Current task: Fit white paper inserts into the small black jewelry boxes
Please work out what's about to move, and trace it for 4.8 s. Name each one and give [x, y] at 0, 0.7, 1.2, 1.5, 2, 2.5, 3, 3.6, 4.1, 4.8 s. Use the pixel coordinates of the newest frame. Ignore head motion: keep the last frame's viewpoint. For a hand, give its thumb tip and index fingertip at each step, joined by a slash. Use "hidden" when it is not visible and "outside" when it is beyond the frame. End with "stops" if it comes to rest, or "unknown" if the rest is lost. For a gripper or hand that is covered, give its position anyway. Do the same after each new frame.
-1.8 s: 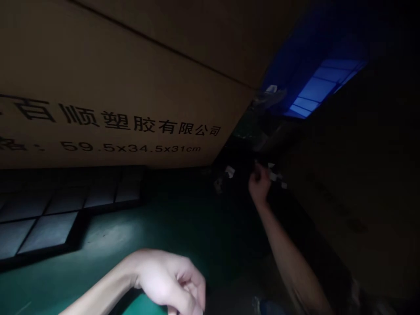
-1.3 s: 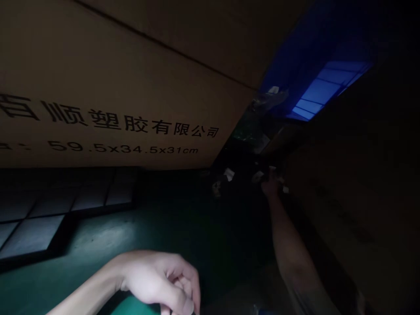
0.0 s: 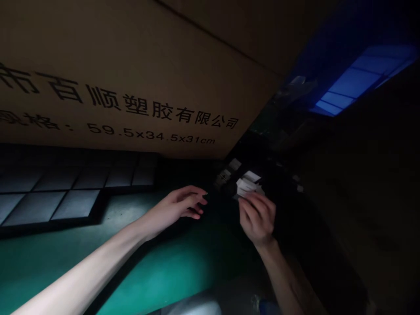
small black jewelry box: [249, 184] [188, 178] [187, 179] [195, 178] [194, 183] [197, 186] [173, 177] [192, 185] [180, 185] [183, 186]
white slotted ring insert: hidden hidden [201, 185] [172, 212] stops
white paper hinge liner: hidden hidden hidden hidden hidden hidden hidden hidden [260, 191] [217, 182]
left hand: [203, 196]/[207, 195] [188, 180]/[187, 161] [185, 174]/[186, 161] [190, 181]/[190, 161] [187, 184]/[194, 166] [188, 188]/[196, 170] [165, 162]/[180, 161] [183, 183]/[188, 166] [173, 165]/[187, 175] [179, 167]/[188, 174]
right hand: [242, 202]/[236, 199] [190, 186]/[192, 176] [202, 181]/[204, 171] [187, 191]/[200, 164] [179, 198]/[184, 186] [180, 200]/[191, 177] [196, 187]/[197, 181] [182, 203]/[183, 188] [262, 182]/[265, 178] [213, 198]/[219, 180]

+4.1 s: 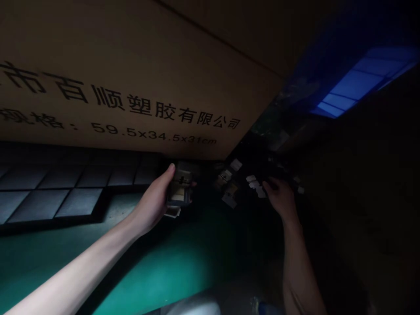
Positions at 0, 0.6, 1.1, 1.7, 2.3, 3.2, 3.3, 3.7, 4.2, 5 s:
white paper hinge liner: [261, 192] [219, 182] [188, 185] [183, 189] [182, 191] [186, 186] [186, 185] [185, 184] [187, 188] [187, 180]
white paper lid insert: hidden [234, 198] [201, 198] [203, 200] hidden hidden hidden hidden hidden [209, 201]
left hand: [175, 165]/[188, 175] [181, 167]/[190, 174] [181, 171]/[191, 170] [189, 197]/[192, 167] [190, 195]/[193, 168] [186, 191]/[190, 163] [186, 190]/[191, 164] [187, 193]/[188, 163] [184, 197]/[191, 165] [181, 187]/[184, 160]
right hand: [263, 182]/[266, 179] [215, 198]/[220, 180] [180, 196]/[192, 190] [191, 190]/[188, 183] [191, 191]/[186, 187] [196, 185]/[193, 189] [195, 186]/[191, 189] [194, 189]/[190, 189] [190, 191]/[185, 189] [196, 192]/[190, 189]

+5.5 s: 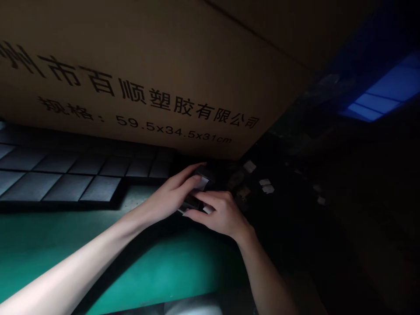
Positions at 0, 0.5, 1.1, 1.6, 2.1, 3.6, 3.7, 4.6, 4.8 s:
small black jewelry box: [198, 188] [194, 184] [192, 183] [192, 187] [190, 183] [198, 192] [198, 192] [201, 196] [202, 197]
white paper hinge liner: [201, 183] [195, 179] [192, 181] [191, 180] [190, 180] [197, 189] [198, 190] [201, 194] [202, 195]
white paper lid insert: [208, 209] [210, 204] [205, 205] [204, 206] [210, 187] [204, 180] [204, 180] [205, 182] [208, 181]
left hand: [203, 173]/[206, 162] [195, 166]/[199, 161] [189, 164]/[200, 164] [192, 165]/[199, 180] [186, 161]/[196, 170] [197, 171]/[199, 181] unknown
right hand: [186, 213]/[187, 198] [184, 213]/[192, 186] [179, 215]/[192, 178] [178, 215]/[188, 181] [213, 186]/[217, 164] [213, 188]/[209, 185] [212, 187]/[209, 184] [216, 185]/[211, 183] [217, 184]/[215, 179]

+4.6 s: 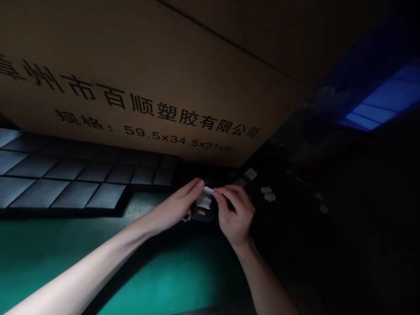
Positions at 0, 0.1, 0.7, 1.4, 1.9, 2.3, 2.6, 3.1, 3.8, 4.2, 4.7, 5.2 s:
small black jewelry box: [204, 204] [205, 205] [207, 204] [187, 179] [183, 178] [183, 176] [182, 175] [188, 175] [197, 185] [206, 183] [207, 185] [200, 179]
white slotted ring insert: [186, 218] [186, 218] [186, 218] [186, 218] [182, 206] [185, 215] [184, 217] [206, 191] [198, 199] [205, 194] [206, 195] [204, 188]
white paper hinge liner: [204, 201] [205, 203] [204, 208] [187, 177] [183, 176] [184, 175] [182, 174] [187, 174] hidden hidden hidden hidden
white paper lid insert: [208, 190] [210, 189] [202, 178] [191, 164] [187, 162] [187, 162] [186, 161] [193, 161] hidden hidden hidden hidden
left hand: [204, 181]/[206, 182] [206, 183]/[208, 182] [209, 186]/[216, 188] [182, 155]/[195, 164] [177, 153]/[193, 165] [178, 153]/[193, 165] [175, 152]/[190, 162] [182, 160]/[191, 156] [201, 176]/[205, 168] [203, 183]/[207, 167] [204, 186]/[208, 169] [196, 171]/[199, 161]
right hand: [218, 193]/[214, 191] [219, 192]/[218, 187] [213, 197]/[217, 175] [222, 218]/[221, 208] [185, 206]/[181, 201] [192, 199]/[190, 200] [173, 235]/[186, 213] [210, 199]/[211, 191] [202, 208]/[196, 193] [202, 192]/[206, 190] [202, 193]/[205, 190] [212, 188]/[202, 182]

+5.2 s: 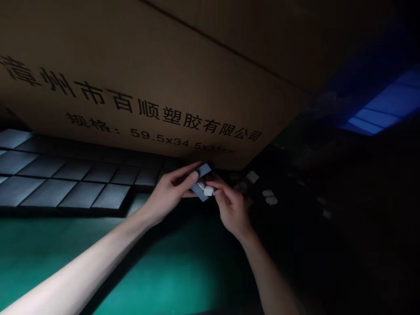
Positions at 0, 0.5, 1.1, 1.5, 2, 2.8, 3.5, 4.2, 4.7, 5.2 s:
small black jewelry box: [203, 181] [205, 186] [206, 186] [205, 186] [206, 185] [209, 186] [208, 185] [210, 189] stops
left hand: [199, 173]/[202, 163] [209, 195]/[212, 170] [203, 195]/[208, 170] [201, 193]/[206, 170] [204, 202]/[210, 170] [206, 199]/[210, 170] [204, 190]/[203, 168] [206, 194]/[212, 173] stops
right hand: [215, 190]/[205, 184] [212, 195]/[206, 191] [213, 198]/[204, 193] [212, 200]/[202, 189] [210, 204]/[202, 195] [212, 199]/[203, 195] [214, 197]/[207, 192] [212, 202]/[206, 196] [211, 204]/[202, 197] [210, 203]/[202, 193]

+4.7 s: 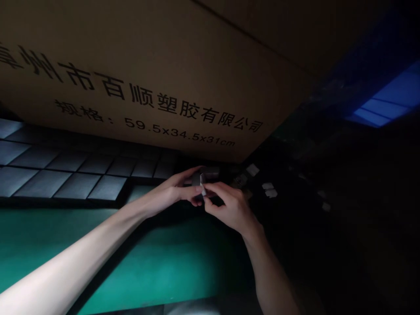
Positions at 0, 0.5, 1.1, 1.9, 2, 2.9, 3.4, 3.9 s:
small black jewelry box: [207, 182] [206, 181] [201, 179] [203, 187] [205, 188] [227, 181] [131, 192] [131, 190]
left hand: [201, 188]/[207, 168] [201, 185]/[207, 166] [208, 190]/[209, 173] [213, 189]/[213, 185] [210, 184]/[215, 182] [219, 203]/[236, 246] [212, 309]/[208, 314] [222, 278]/[203, 281]
right hand: [208, 196]/[199, 188] [208, 195]/[199, 185] [229, 186]/[218, 190] [217, 177]/[207, 178] [218, 176]/[210, 176] [227, 189]/[229, 174] [128, 205]/[130, 200] [262, 185]/[257, 181]

